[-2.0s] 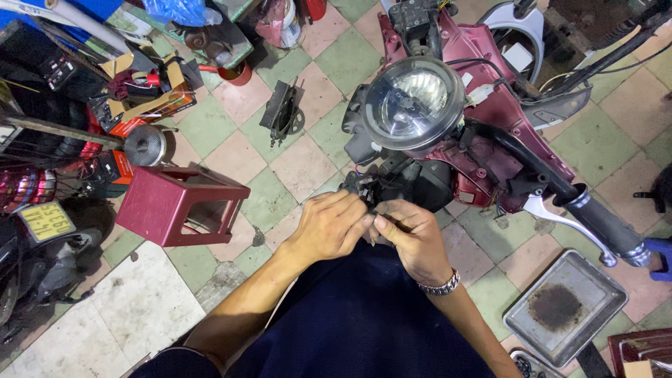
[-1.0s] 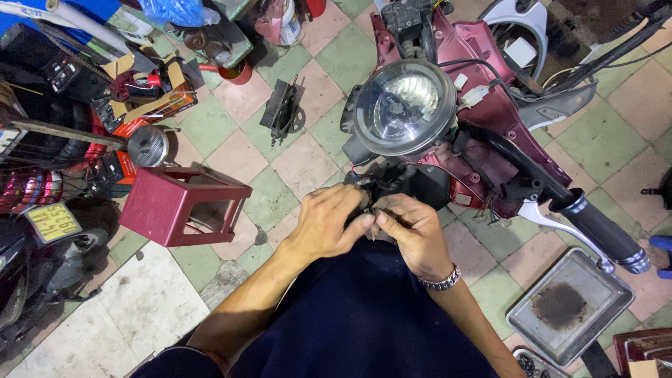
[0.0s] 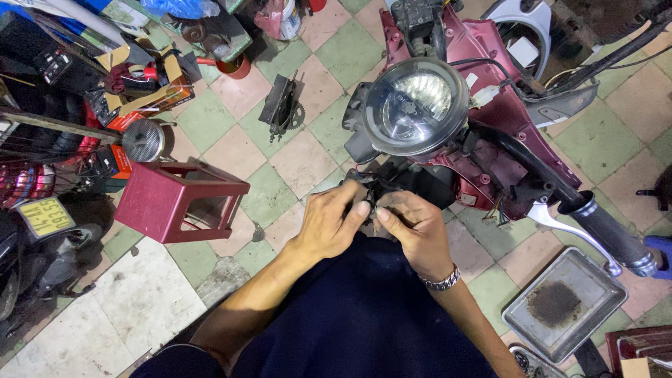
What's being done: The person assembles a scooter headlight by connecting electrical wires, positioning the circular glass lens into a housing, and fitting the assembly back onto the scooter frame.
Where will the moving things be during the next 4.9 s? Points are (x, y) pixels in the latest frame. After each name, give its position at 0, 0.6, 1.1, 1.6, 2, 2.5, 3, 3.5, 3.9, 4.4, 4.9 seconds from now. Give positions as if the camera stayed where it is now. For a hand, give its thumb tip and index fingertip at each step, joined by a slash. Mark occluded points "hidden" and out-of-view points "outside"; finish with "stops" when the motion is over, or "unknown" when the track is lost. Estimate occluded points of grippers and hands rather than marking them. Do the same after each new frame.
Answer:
round headlight with black housing: (416, 105) (416, 105) (416, 105) (416, 105) (416, 105) (427, 100) (505, 64) (550, 51) (490, 92) (428, 103) (422, 106)
small metal clip: (373, 206) (363, 193) (368, 190) (354, 164) hidden hidden hidden hidden hidden hidden hidden
left hand: (365, 204)/(358, 203) (361, 194)/(356, 213) (370, 193)/(359, 210) (348, 163)/(356, 185) (352, 160)/(362, 158) (378, 116)/(398, 127) (395, 118)/(392, 101) (469, 102)/(456, 94) (467, 50)/(476, 41) (382, 105)/(381, 104) (381, 108)/(387, 102)
right hand: (380, 212)/(377, 206) (372, 216)/(374, 204) (380, 207)/(373, 203) (392, 200)/(387, 188) (462, 178)/(439, 179) (451, 100)/(467, 89) (546, 73)/(534, 57) (621, 57)/(571, 61) (515, 106)/(545, 70) (427, 134)/(480, 95) (433, 123)/(479, 89)

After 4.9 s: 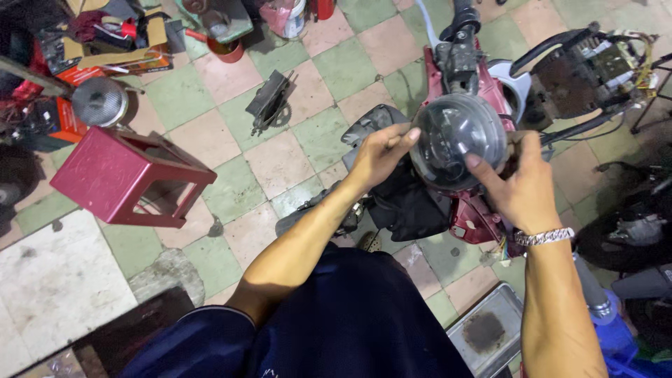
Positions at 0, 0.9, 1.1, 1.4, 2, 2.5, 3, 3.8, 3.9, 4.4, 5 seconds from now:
round headlight with black housing: (459, 142) (561, 129) (576, 129) (591, 133) (581, 135) (556, 136) (522, 156) stops
small metal clip: hidden (495, 144) (542, 133) (595, 140) (571, 141) (537, 135) hidden hidden hidden hidden hidden
left hand: (417, 134)/(418, 129) (480, 146)/(490, 133) (524, 137)/(529, 127) (578, 144)/(585, 129) (556, 141)/(561, 125) (520, 135)/(530, 106) (508, 182)/(539, 161) (494, 190)/(504, 182) (495, 192)/(504, 183) (495, 192)/(502, 179) (488, 199)/(497, 180)
right hand: (466, 160)/(508, 139) (639, 151)/(562, 133) (648, 156)/(553, 136) (630, 165)/(565, 154) (643, 164)/(556, 144) (602, 179)/(546, 140) (545, 174)/(522, 141) (518, 199)/(515, 149) (515, 198)/(515, 148) (514, 195)/(515, 144) (516, 190)/(514, 143)

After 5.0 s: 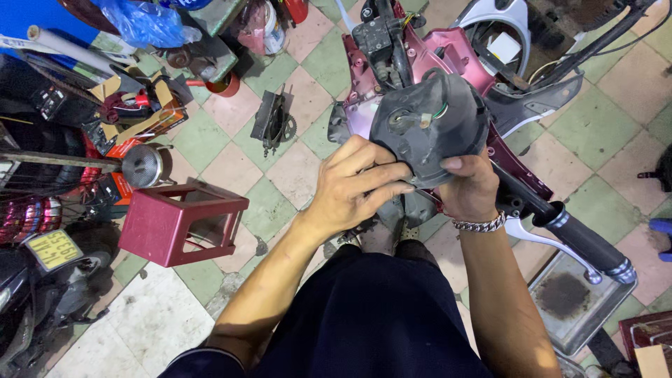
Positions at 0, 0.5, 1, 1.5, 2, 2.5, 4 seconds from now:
round headlight with black housing: (430, 128) (423, 123) (430, 105) (435, 105) (422, 115) (420, 115) (390, 118)
left hand: (406, 189)/(403, 168) (400, 186)/(397, 166) (406, 166)/(377, 132) (377, 145)/(387, 134) (378, 159)/(387, 142) (379, 160)/(393, 143) (399, 176)/(327, 91)
right hand: (453, 165)/(443, 111) (443, 155)/(446, 101) (488, 108)/(465, 86) (423, 125)/(470, 86) (397, 146)/(416, 83) (389, 151)/(401, 74) (366, 133)/(390, 100)

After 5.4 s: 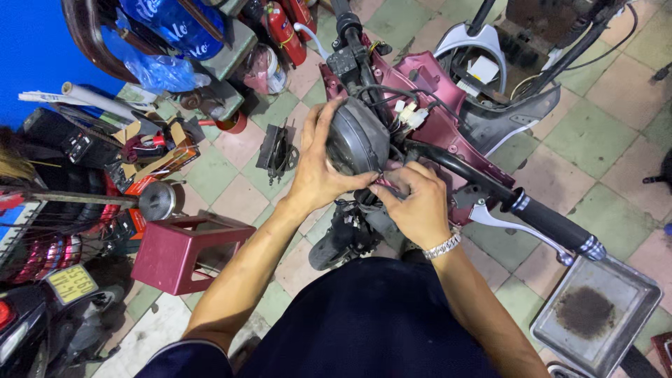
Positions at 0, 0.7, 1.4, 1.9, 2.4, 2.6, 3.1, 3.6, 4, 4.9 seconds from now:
left hand: (371, 180)/(337, 99) (319, 166)/(293, 140) (307, 238)/(303, 223) (339, 185)/(347, 175) (360, 169)/(364, 165) (364, 170)/(372, 165) (370, 168)/(373, 161) (367, 167)/(374, 161) (371, 173)/(372, 167) (344, 177)/(349, 151)
right hand: (375, 189)/(388, 174) (396, 185)/(401, 172) (331, 211)/(305, 215) (352, 223)/(357, 212) (425, 178)/(434, 155) (436, 188)/(443, 166) unknown

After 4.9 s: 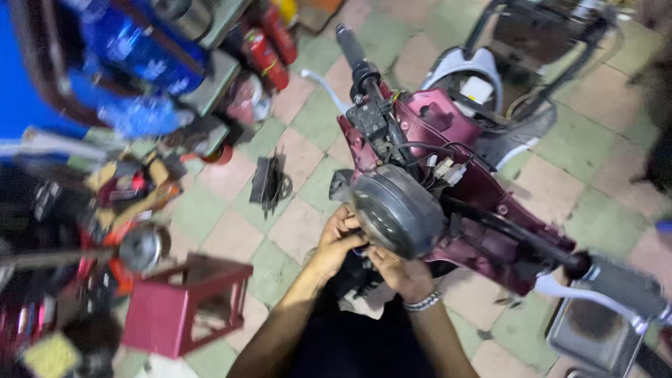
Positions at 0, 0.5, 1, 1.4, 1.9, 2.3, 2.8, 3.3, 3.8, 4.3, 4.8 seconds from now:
round headlight with black housing: (397, 211) (397, 211) (401, 220) stops
left hand: (366, 237)/(368, 209) (334, 203)/(341, 182) (387, 235)/(405, 186) (395, 239)/(409, 187) (385, 251)/(417, 187) (385, 260)/(421, 205) (386, 262)/(421, 205) (384, 262)/(420, 205) (382, 260)/(418, 204) stops
right hand: (399, 232)/(387, 224) (394, 234)/(394, 224) (391, 213)/(383, 207) (387, 227)/(384, 212) (382, 217)/(372, 214) (385, 227)/(381, 210) (381, 213)/(375, 206) (383, 220)/(377, 209) (388, 219)/(379, 208) stops

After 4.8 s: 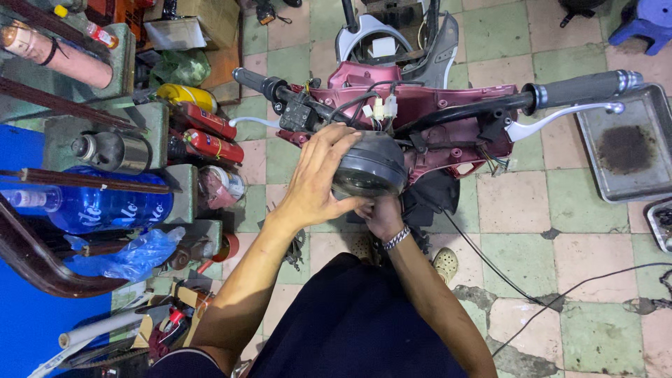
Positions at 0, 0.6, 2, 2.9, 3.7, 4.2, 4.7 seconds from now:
left hand: (368, 203)/(356, 134) (368, 201)/(355, 132) (368, 202)/(355, 134) (370, 200)/(354, 132) (366, 197)/(351, 130) (348, 195)/(326, 132) (356, 198)/(327, 135)
right hand: (376, 180)/(360, 181) (378, 178)/(362, 172) (374, 184)/(362, 179) (372, 179)/(363, 165) (390, 176)/(370, 175) (370, 205)/(401, 150) (373, 201)/(409, 139)

